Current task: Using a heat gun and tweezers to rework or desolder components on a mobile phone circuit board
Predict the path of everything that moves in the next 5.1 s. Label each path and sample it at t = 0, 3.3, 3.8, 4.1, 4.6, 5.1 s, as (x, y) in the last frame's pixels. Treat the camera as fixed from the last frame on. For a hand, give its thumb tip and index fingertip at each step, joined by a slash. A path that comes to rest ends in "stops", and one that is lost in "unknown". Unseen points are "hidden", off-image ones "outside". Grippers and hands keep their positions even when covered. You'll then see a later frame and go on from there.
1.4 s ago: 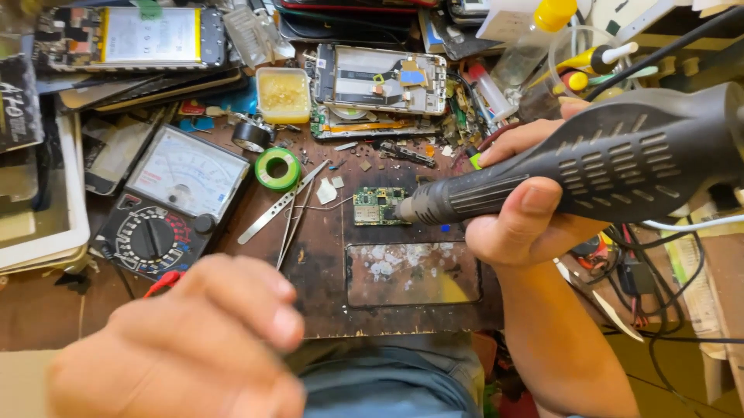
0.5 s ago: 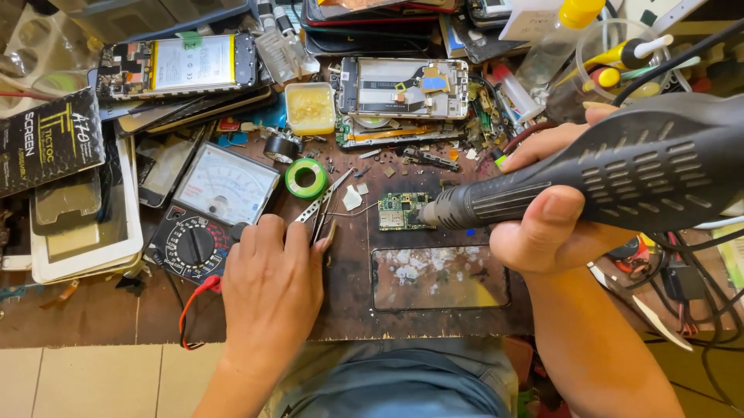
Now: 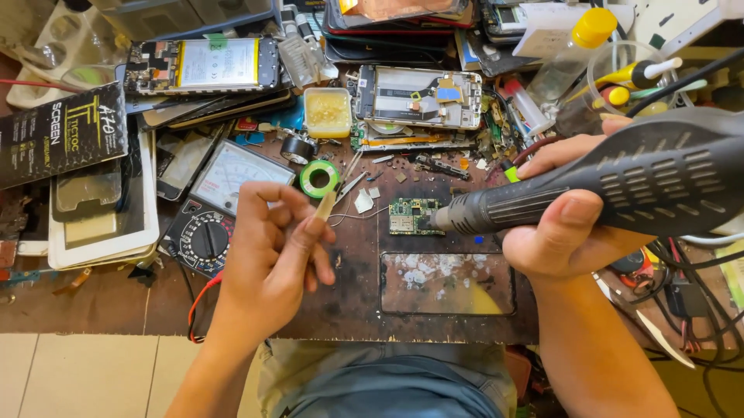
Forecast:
dark metal tweezers: (342, 192) hidden hidden hidden hidden (356, 169)
right hand: (583, 193)/(639, 135) (572, 190)/(595, 140) (573, 194)/(640, 133) (575, 189)/(601, 135) (585, 193)/(621, 139) (603, 183)/(646, 138)

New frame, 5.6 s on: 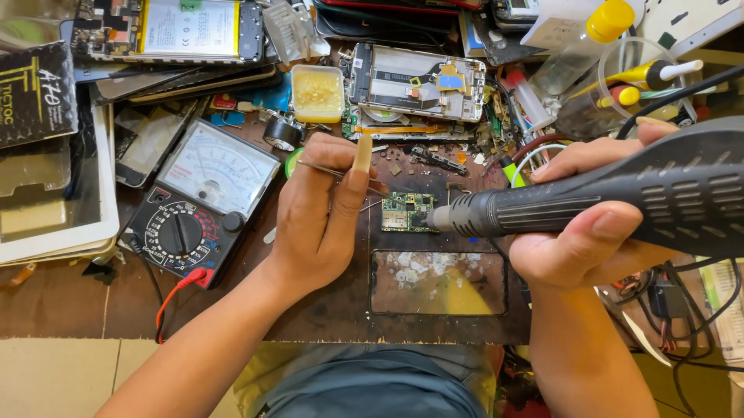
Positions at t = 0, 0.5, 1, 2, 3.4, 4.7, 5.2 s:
dark metal tweezers: (342, 175) (354, 179) (355, 175) (361, 179) stops
left hand: (355, 172)/(364, 170) (366, 174)/(372, 177) (366, 169)/(367, 175) (370, 171)/(369, 178) (380, 174)/(375, 186) (377, 172)/(373, 184) (372, 166)/(368, 180)
right hand: (624, 206)/(682, 160) (630, 198)/(703, 149) (628, 193)/(696, 144) (619, 197)/(703, 154) (614, 195)/(678, 146) (609, 197)/(702, 147) (618, 200)/(703, 146)

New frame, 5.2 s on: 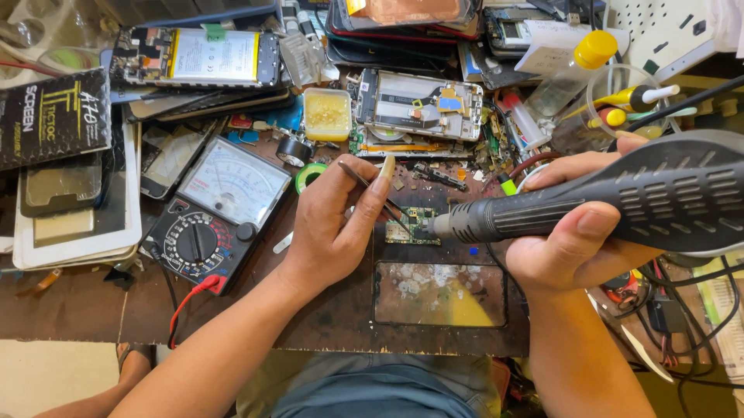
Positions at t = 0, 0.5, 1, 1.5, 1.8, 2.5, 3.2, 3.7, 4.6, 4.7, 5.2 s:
left hand: (380, 180)/(376, 193) (377, 181)/(374, 190) (375, 179)/(374, 188) (376, 177)/(375, 187) (376, 177)/(375, 186) (385, 187)/(379, 198) (385, 185)/(379, 198) (385, 185)/(379, 199) (379, 179)/(369, 192) (383, 184)/(371, 197) (392, 192)/(380, 202)
right hand: (602, 209)/(674, 162) (604, 217)/(661, 160) (599, 217)/(643, 165) (595, 218)/(619, 174) (607, 208)/(661, 158) (604, 215)/(678, 172) (598, 216)/(671, 172) (593, 210)/(671, 165) (603, 206)/(696, 164) (593, 209)/(664, 161) (605, 200)/(683, 161)

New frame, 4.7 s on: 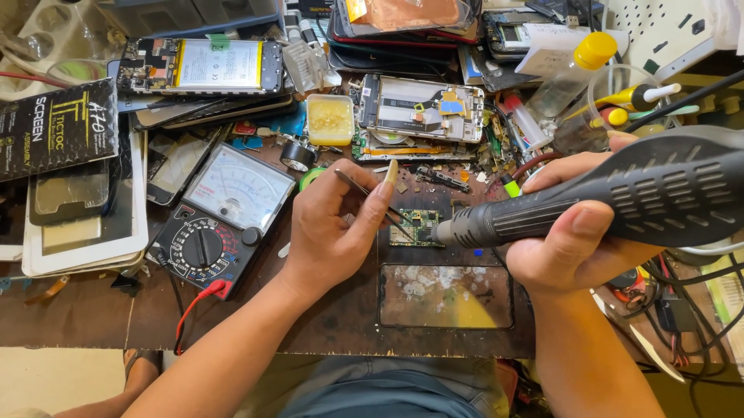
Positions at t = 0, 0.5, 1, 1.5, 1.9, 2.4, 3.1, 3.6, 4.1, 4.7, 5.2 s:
black hot air gun: (610, 193) (620, 187) (618, 188) (616, 189) (613, 189) (615, 190) (605, 194) (602, 196) (607, 198) (598, 203) (600, 204)
right hand: (595, 205)/(665, 156) (608, 197)/(685, 156) (603, 200)/(679, 156) (601, 199)/(666, 151) (598, 200)/(671, 155) (600, 201)/(666, 155) (594, 206)/(663, 162) (591, 212)/(639, 166) (596, 212)/(647, 168) (588, 219)/(637, 165) (588, 220)/(640, 161)

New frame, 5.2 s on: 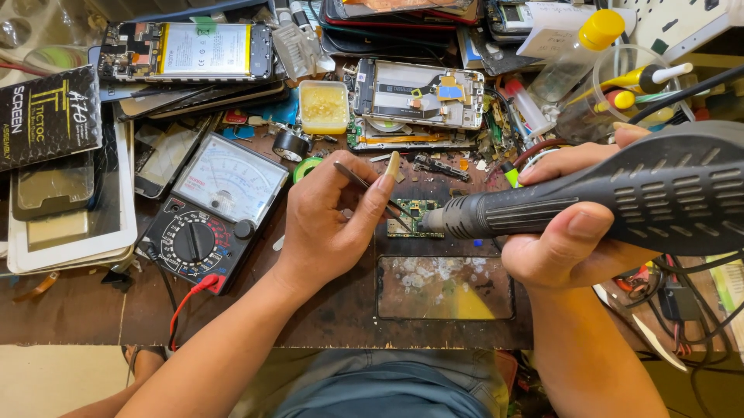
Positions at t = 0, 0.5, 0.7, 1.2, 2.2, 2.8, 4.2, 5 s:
black hot air gun: (607, 193) (603, 190) (606, 188) (616, 178) stops
right hand: (594, 210)/(651, 146) (589, 205)/(639, 145) (589, 205)/(640, 148) (602, 192)/(696, 146) (605, 193)/(678, 145) (606, 188)/(698, 139) (599, 196)/(670, 145) (601, 191)/(665, 144)

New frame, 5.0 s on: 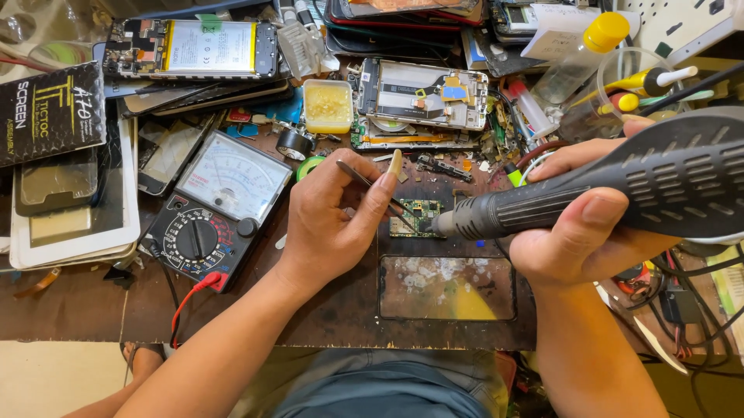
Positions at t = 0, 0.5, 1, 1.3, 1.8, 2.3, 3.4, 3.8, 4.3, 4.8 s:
right hand: (607, 193)/(671, 146) (614, 196)/(677, 152) (606, 193)/(686, 148) (602, 196)/(658, 148) (619, 190)/(707, 145) (610, 194)/(686, 145) (606, 190)/(690, 141) (611, 191)/(699, 143) (616, 190)/(689, 142) (614, 187)/(695, 144)

